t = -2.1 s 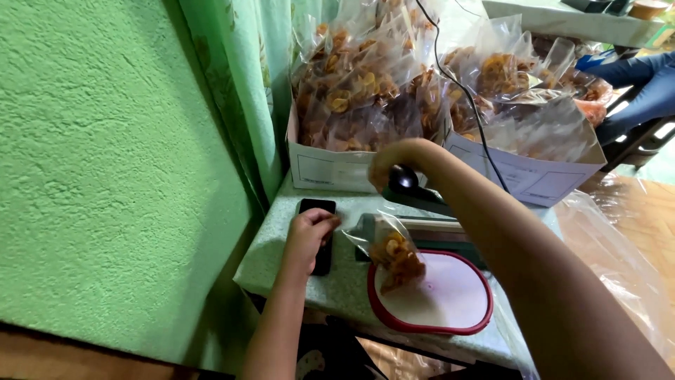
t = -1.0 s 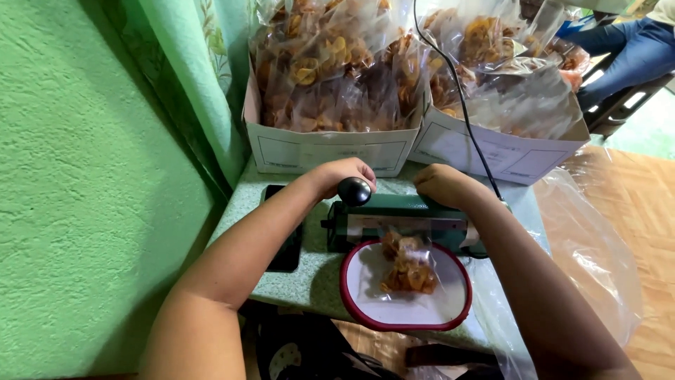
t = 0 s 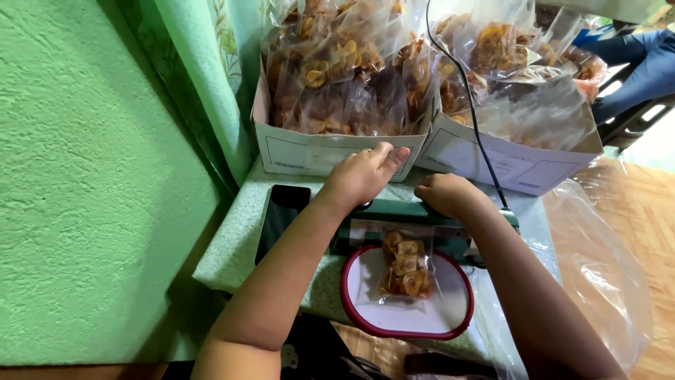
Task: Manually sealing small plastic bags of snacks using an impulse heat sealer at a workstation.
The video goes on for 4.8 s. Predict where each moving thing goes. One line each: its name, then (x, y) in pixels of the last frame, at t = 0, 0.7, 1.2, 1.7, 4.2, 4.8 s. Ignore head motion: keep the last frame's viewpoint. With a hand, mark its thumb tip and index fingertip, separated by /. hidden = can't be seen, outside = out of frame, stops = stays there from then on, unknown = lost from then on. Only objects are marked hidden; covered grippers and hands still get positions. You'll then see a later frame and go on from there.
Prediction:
small clear bag of banana chips: (498, 45) (498, 45) (498, 45) (498, 45) (534, 35) (459, 282)
green heat sealer lever with black knob: (411, 212) (412, 212) (424, 208) (434, 209) stops
left hand: (407, 149)/(390, 154) (405, 146)/(393, 157) (438, 123)/(412, 146) (399, 271)/(383, 240) (333, 283)/(329, 266) (452, 329)/(465, 271)
right hand: (416, 188)/(422, 196) (421, 189)/(426, 198) (432, 167)/(433, 171) (419, 270)/(426, 249) outside (533, 231)/(533, 168)

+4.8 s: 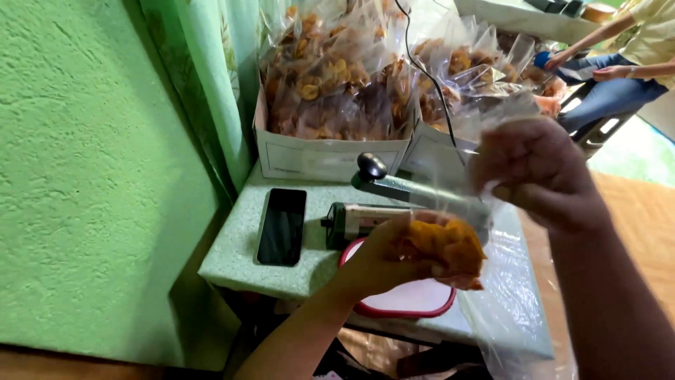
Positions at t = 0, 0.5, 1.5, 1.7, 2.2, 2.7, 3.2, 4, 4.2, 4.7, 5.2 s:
small clear bag of banana chips: (445, 234) (426, 241) (409, 244) (402, 246) (418, 272) (423, 266) (423, 271) (377, 263) (361, 246) (386, 257) (405, 262)
left hand: (442, 275)/(450, 231) (424, 252)/(425, 223) (398, 245)/(403, 222) (406, 244)/(400, 218) (422, 236)/(424, 226) (430, 240)/(435, 231) (439, 245)/(433, 241) (325, 226)/(324, 234) (306, 216)/(303, 219) (350, 214)/(346, 210) (373, 209)/(372, 203)
right hand: (499, 191)/(494, 141) (440, 257)/(430, 231) (438, 256)/(426, 225) (426, 246)/(418, 227) (434, 245)/(436, 232) (438, 246)/(440, 239) (442, 246)/(442, 245) (385, 206)/(397, 216) (351, 180)/(350, 180) (385, 181)/(382, 187) (418, 196)/(403, 198)

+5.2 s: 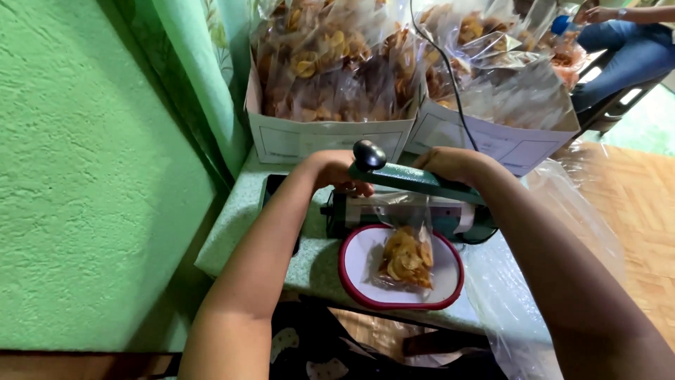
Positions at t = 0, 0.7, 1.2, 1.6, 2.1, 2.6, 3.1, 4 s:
small clear bag of banana chips: (405, 253) (402, 243) (398, 240) (398, 240) (398, 240) (398, 240) (398, 240) (397, 251)
green heat sealer lever with black knob: (417, 183) (402, 193) (401, 193) (401, 191) (400, 191) (402, 192) (420, 183) (425, 189)
left hand: (372, 196)/(371, 189) (369, 183)/(373, 181) (374, 173)/(373, 171) (398, 139)/(376, 163) (398, 141)/(376, 165) (399, 146)/(375, 163) (424, 132)/(399, 134) (396, 263)/(368, 221)
right hand: (420, 180)/(405, 183) (422, 179)/(416, 182) (405, 172)/(409, 174) (409, 171)/(412, 177) (405, 173)/(412, 182) (408, 169)/(414, 174) (464, 200)/(461, 202) (408, 273)/(423, 221)

